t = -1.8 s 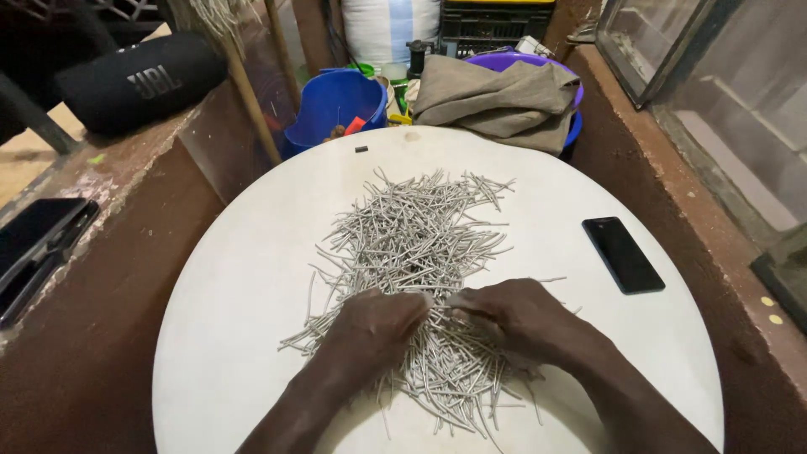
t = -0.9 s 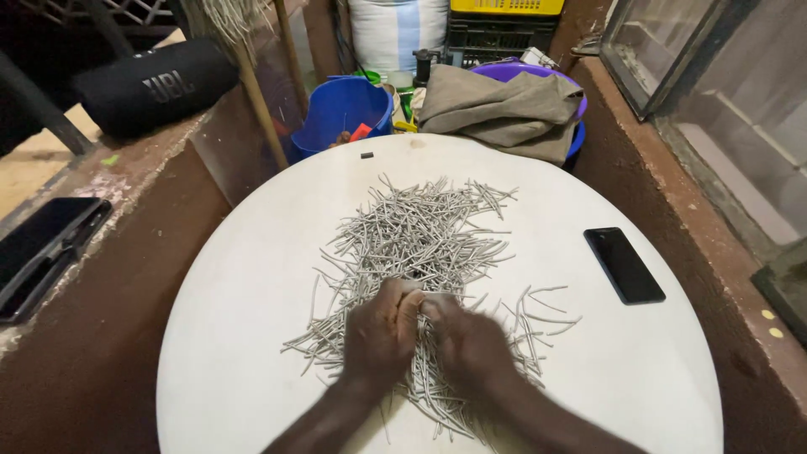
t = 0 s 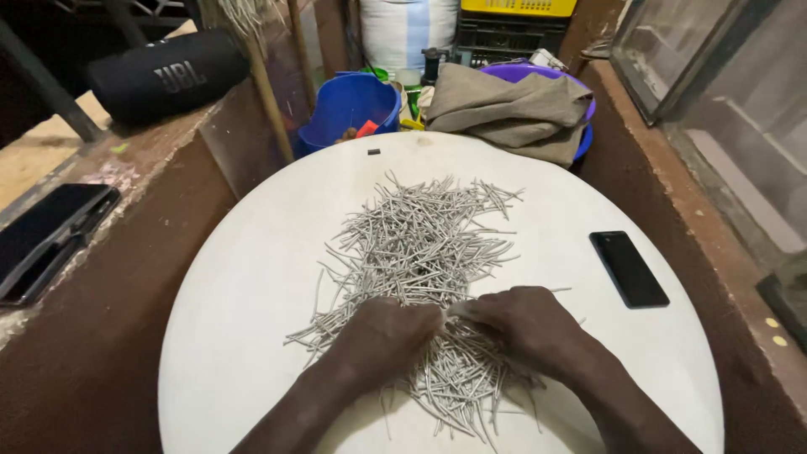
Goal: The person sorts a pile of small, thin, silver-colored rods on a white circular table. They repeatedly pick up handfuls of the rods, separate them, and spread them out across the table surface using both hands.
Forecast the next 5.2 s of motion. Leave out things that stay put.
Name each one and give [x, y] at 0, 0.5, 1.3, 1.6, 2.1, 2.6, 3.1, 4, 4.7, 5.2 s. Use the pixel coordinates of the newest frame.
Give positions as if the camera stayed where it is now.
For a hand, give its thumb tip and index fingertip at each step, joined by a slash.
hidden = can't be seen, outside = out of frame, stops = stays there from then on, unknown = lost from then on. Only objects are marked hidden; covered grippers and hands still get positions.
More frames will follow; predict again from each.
left hand: [436, 328]/[426, 339] [426, 312]/[419, 318] [412, 285]/[423, 290] [355, 259]/[369, 239] [387, 282]/[390, 273] [380, 290]/[392, 262] [359, 263]/[373, 248] [379, 261]/[347, 240] [412, 287]/[377, 237] [379, 276]/[367, 288]
right hand: [473, 326]/[449, 313] [464, 317]/[450, 306] [422, 324]/[424, 319] [464, 297]/[455, 254] [447, 299]/[452, 288] [460, 272]/[458, 264] [482, 268]/[476, 262] [442, 243]/[445, 265] [464, 242]/[449, 216] [500, 253]/[483, 232]

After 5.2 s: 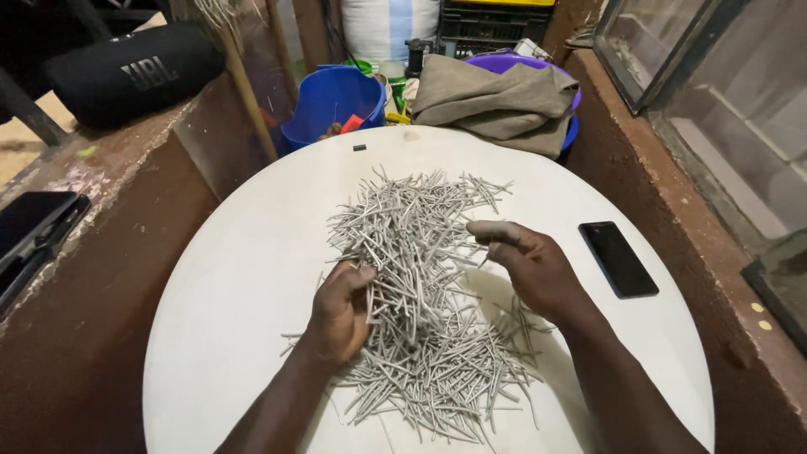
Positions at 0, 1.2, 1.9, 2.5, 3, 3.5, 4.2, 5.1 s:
pile of thin silver rods: [414, 284] [411, 291] [410, 293] [407, 297] [401, 301] [405, 296] [407, 293] [420, 292]
left hand: [369, 276]/[357, 288] [412, 349]/[396, 283] [355, 260]/[366, 253] [340, 270]/[347, 260] [351, 317]/[342, 323] [345, 279]/[348, 272] [368, 293]/[364, 277] [395, 310]/[389, 305]
right hand: [491, 248]/[473, 226] [429, 343]/[438, 308] [480, 261]/[472, 246] [432, 312]/[434, 285] [434, 281]/[442, 274] [441, 271]/[443, 271] [419, 318]/[419, 282] [502, 241]/[493, 227]

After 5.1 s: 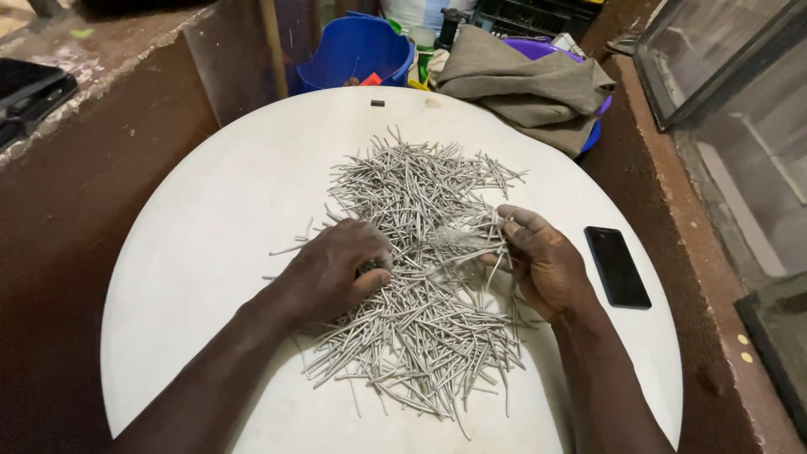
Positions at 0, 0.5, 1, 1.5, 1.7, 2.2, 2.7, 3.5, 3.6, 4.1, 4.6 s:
pile of thin silver rods: [416, 262] [415, 262] [416, 265] [416, 265] [416, 263] [415, 252] [415, 246] [406, 249] [404, 252] [407, 257] [409, 260]
left hand: [387, 275]/[382, 270] [386, 272]/[384, 264] [384, 267]/[383, 261] [387, 258]/[382, 256] [386, 256]/[393, 234] [436, 234]/[375, 189] [414, 214]/[359, 179] [367, 206]/[374, 197] [371, 198]/[373, 202] [351, 197]/[356, 191] [355, 194]/[364, 190]
right hand: [510, 228]/[503, 213] [522, 235]/[511, 223] [474, 272]/[471, 282] [474, 260]/[457, 263] [486, 255]/[474, 245] [440, 248]/[428, 234] [450, 232]/[440, 203] [449, 224]/[435, 212] [439, 233]/[435, 219] [491, 224]/[487, 206] [514, 228]/[504, 213]

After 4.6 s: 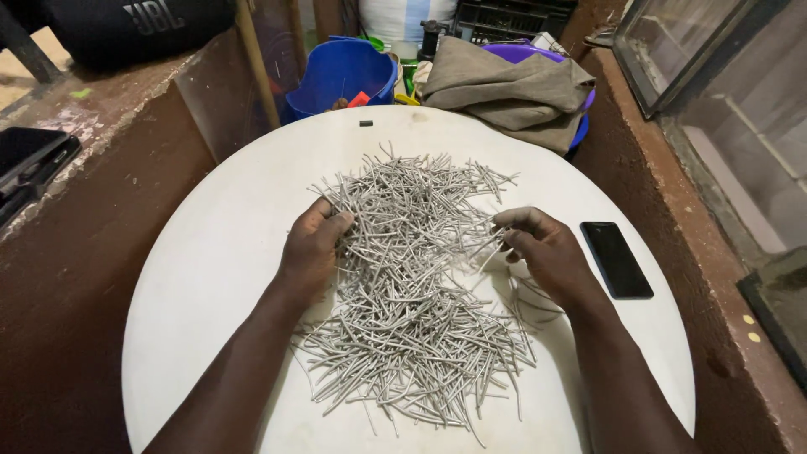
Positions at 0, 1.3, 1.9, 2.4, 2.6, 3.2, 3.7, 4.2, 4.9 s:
left hand: [351, 219]/[359, 215] [300, 230]/[309, 190] [354, 301]/[344, 241] [377, 343]/[352, 242] [390, 358]/[376, 244] [384, 294]/[364, 245] [354, 260]/[340, 214] [356, 256]/[339, 213] [339, 251]/[338, 219]
right hand: [509, 235]/[498, 221] [474, 256]/[482, 256] [457, 312]/[465, 287] [413, 348]/[428, 276] [430, 306]/[436, 270] [486, 248]/[488, 232] [500, 227]/[481, 217] [481, 327]/[491, 322] [528, 271]/[497, 231]

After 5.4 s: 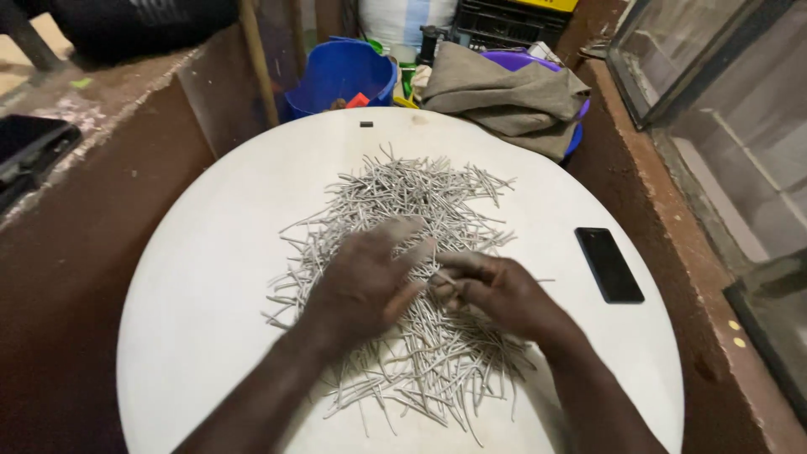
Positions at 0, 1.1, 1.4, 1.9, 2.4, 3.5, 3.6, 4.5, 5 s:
left hand: [424, 285]/[434, 248] [395, 256]/[403, 254] [400, 277]/[416, 269] [400, 269]/[400, 288] [400, 309]/[418, 296] [399, 275]/[411, 265] [391, 301]/[415, 287] [412, 282]/[423, 280] [413, 317]/[400, 331]
right hand: [455, 289]/[436, 261] [416, 275]/[409, 274] [437, 283]/[419, 264] [421, 283]/[415, 280] [452, 313]/[456, 314] [414, 286]/[407, 273] [437, 320]/[422, 286] [439, 286]/[429, 265] [449, 326]/[462, 334]

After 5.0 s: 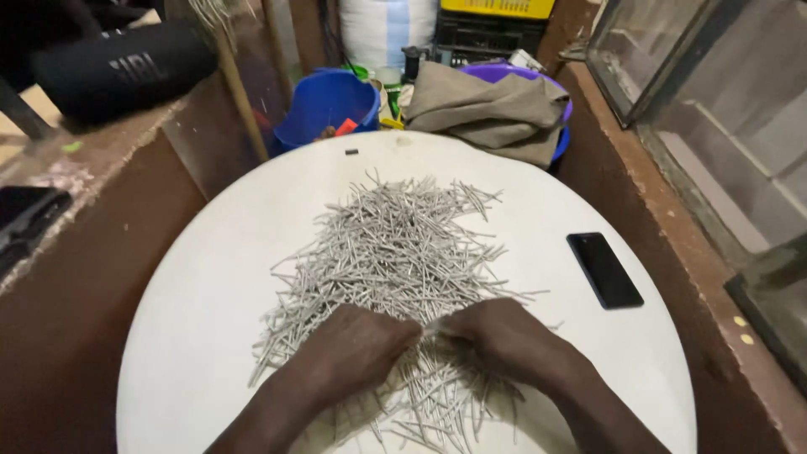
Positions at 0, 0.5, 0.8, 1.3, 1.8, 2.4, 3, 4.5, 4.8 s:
pile of thin silver rods: [391, 284] [391, 284] [391, 284] [408, 286] [409, 288] [402, 290] [392, 291] stops
left hand: [409, 340]/[397, 355] [389, 334]/[396, 339] [398, 331]/[385, 343] [372, 282]/[387, 266] [371, 269]/[374, 237] [375, 347]/[344, 262] [349, 287]/[331, 269] [313, 263]/[297, 235] [278, 253]/[272, 243]
right hand: [445, 346]/[459, 353] [437, 340]/[409, 317] [444, 330]/[442, 345] [436, 307]/[433, 282] [457, 276]/[449, 268] [429, 305]/[460, 271] [435, 300]/[441, 260] [492, 265]/[485, 252] [485, 270]/[475, 249]

